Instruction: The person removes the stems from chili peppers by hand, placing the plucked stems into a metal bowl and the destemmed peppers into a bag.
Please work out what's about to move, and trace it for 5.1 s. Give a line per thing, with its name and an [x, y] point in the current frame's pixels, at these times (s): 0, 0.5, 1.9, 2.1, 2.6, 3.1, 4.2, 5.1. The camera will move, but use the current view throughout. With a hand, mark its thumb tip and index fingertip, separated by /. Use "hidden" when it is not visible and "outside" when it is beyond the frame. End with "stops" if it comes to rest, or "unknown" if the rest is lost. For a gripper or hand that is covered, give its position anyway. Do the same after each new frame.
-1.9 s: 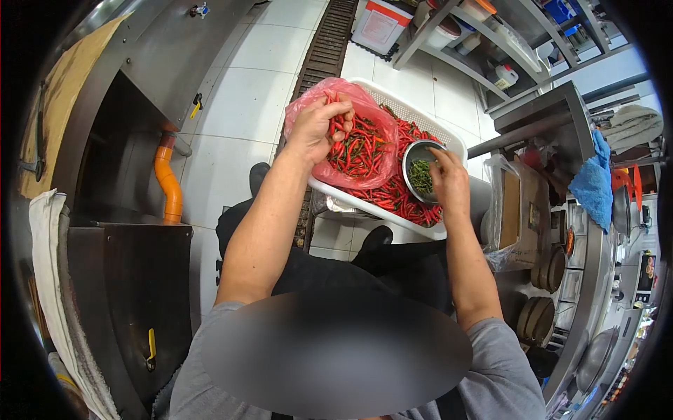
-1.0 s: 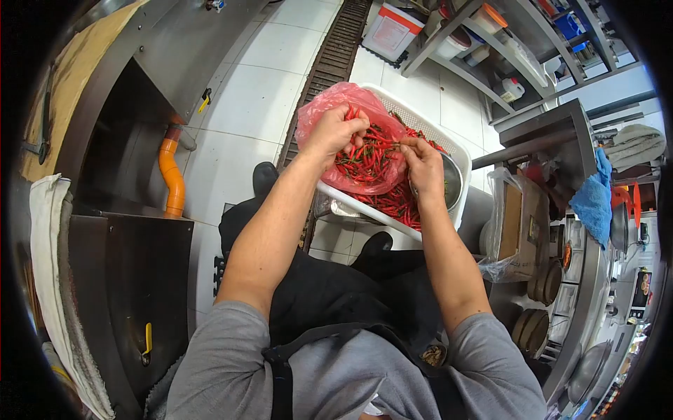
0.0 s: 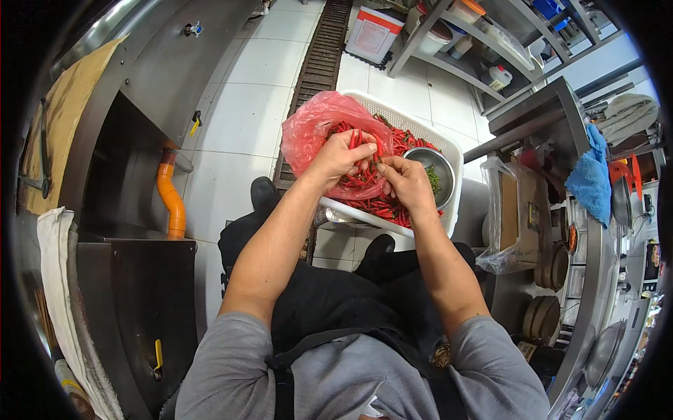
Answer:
handful of red chili peppers: [361, 150] [362, 167] [344, 139] [342, 138] [338, 136] [360, 158] [345, 140] [357, 152]
orange-red chili pepper: hidden hidden hidden hidden [371, 144] [375, 155] [353, 139] hidden
left hand: [374, 146]/[375, 146] [373, 151]/[375, 154] [353, 127]/[351, 125] [349, 126]/[348, 125] [347, 123]/[346, 124] [374, 146]/[374, 148] [354, 124]/[354, 128] [372, 147]/[370, 148]
right hand: [379, 167]/[377, 167] [370, 185]/[369, 177] [418, 154]/[416, 148] [381, 145]/[383, 148] [387, 153]/[390, 150] [385, 170]/[380, 169] [381, 156]/[383, 152] [396, 159]/[394, 162]

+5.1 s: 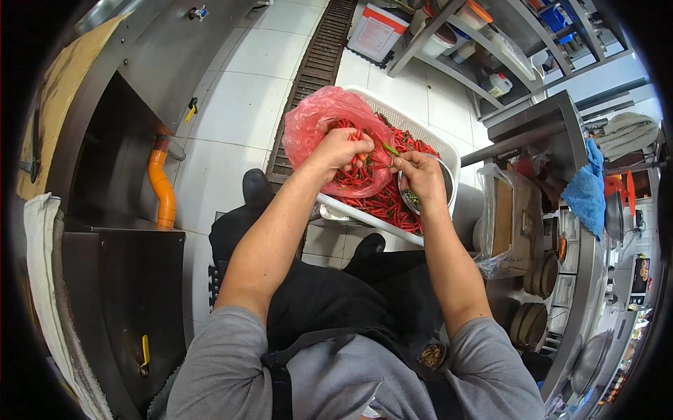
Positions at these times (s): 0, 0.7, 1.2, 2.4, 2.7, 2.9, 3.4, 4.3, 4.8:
handful of red chili peppers: [357, 149] [359, 149] [365, 153] [363, 158] [362, 152] [363, 154] [398, 136] hidden hidden
pink plastic bag of chilies: [339, 141] [339, 141] [339, 141] [339, 141] [339, 141] [339, 141] [339, 141] [335, 147] [358, 153]
green chili pepper: [390, 149] [367, 159] [380, 155] [368, 164] hidden hidden hidden hidden hidden
left hand: [373, 145]/[371, 146] [370, 135]/[372, 139] [381, 144]/[379, 146] [380, 145]/[379, 149] [377, 143]/[373, 147] [376, 144]/[372, 146] [413, 127]/[407, 128] [370, 132]/[367, 129] [402, 121]/[410, 113]
right hand: [396, 159]/[394, 162] [382, 159]/[381, 152] [388, 163]/[386, 158] [384, 171]/[382, 163] [421, 174]/[420, 168] [445, 187]/[443, 177] [459, 232]/[464, 222] [459, 237]/[460, 227] [457, 245]/[457, 235]

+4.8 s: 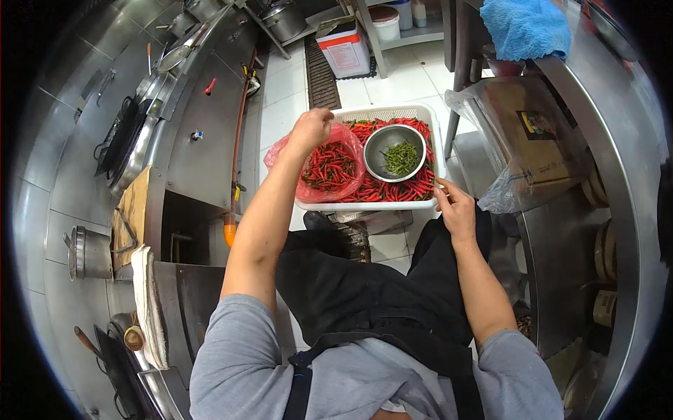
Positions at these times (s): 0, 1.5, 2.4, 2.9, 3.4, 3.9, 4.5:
small red chili pepper: hidden hidden hidden [325, 148] [322, 151] [332, 174] hidden
left hand: [329, 122]/[334, 111] [317, 141]/[322, 139] [286, 138]/[290, 136] [329, 155]/[329, 152] [321, 148]/[322, 154] [336, 166]/[331, 175] [290, 143]/[292, 145]
right hand: [437, 190]/[438, 181] [429, 192]/[429, 186] [338, 159]/[341, 157] [325, 150]/[321, 142] [329, 158]/[330, 159] [347, 184]/[338, 182] [360, 151]/[362, 144]

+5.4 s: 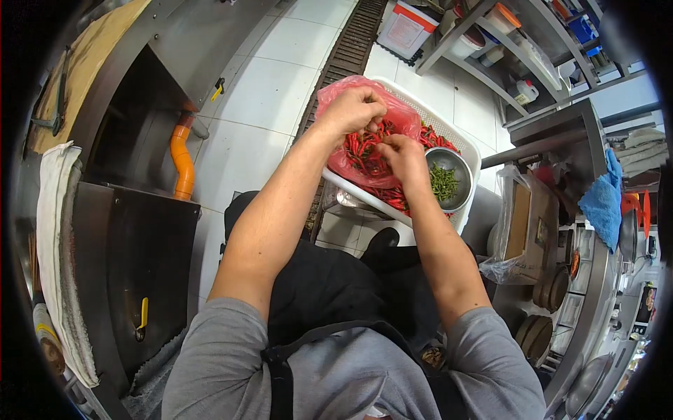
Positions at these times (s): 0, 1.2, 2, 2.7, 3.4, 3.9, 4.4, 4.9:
small bunch of red chili peppers: [370, 118] [386, 146] [391, 138] [395, 147] [396, 156] [395, 146] [365, 105] [358, 107]
left hand: [385, 111]/[385, 112] [404, 139]/[395, 145] [409, 137]/[404, 138] [414, 133]/[404, 139] [419, 143]/[414, 152] [415, 145]/[414, 145] [375, 84]/[375, 90] [374, 90]/[372, 87]
right hand: [381, 147]/[383, 142] [397, 156]/[398, 152] [413, 154]/[410, 153] [409, 169]/[408, 163] [434, 151]/[429, 149] [429, 153]/[424, 151] [460, 185]/[458, 174] [377, 167]/[383, 166]

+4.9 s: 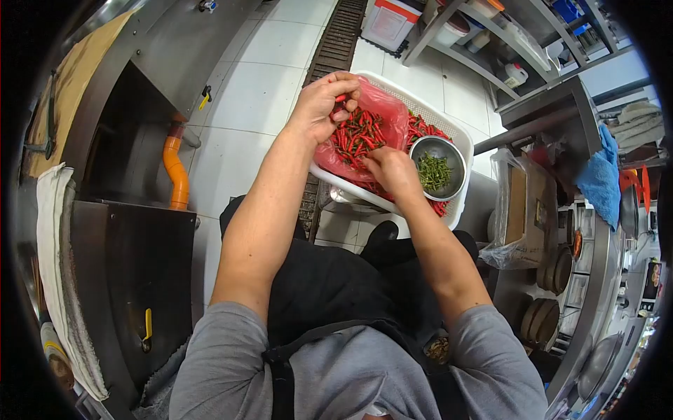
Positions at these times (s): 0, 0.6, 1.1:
small bunch of red chili peppers: [341, 102] [351, 111] [369, 127]
left hand: [355, 84]/[353, 81] [366, 96]/[363, 94] [385, 133]/[383, 127]
right hand: [367, 160]/[373, 160] [384, 142]/[388, 143] [396, 137]/[396, 134]

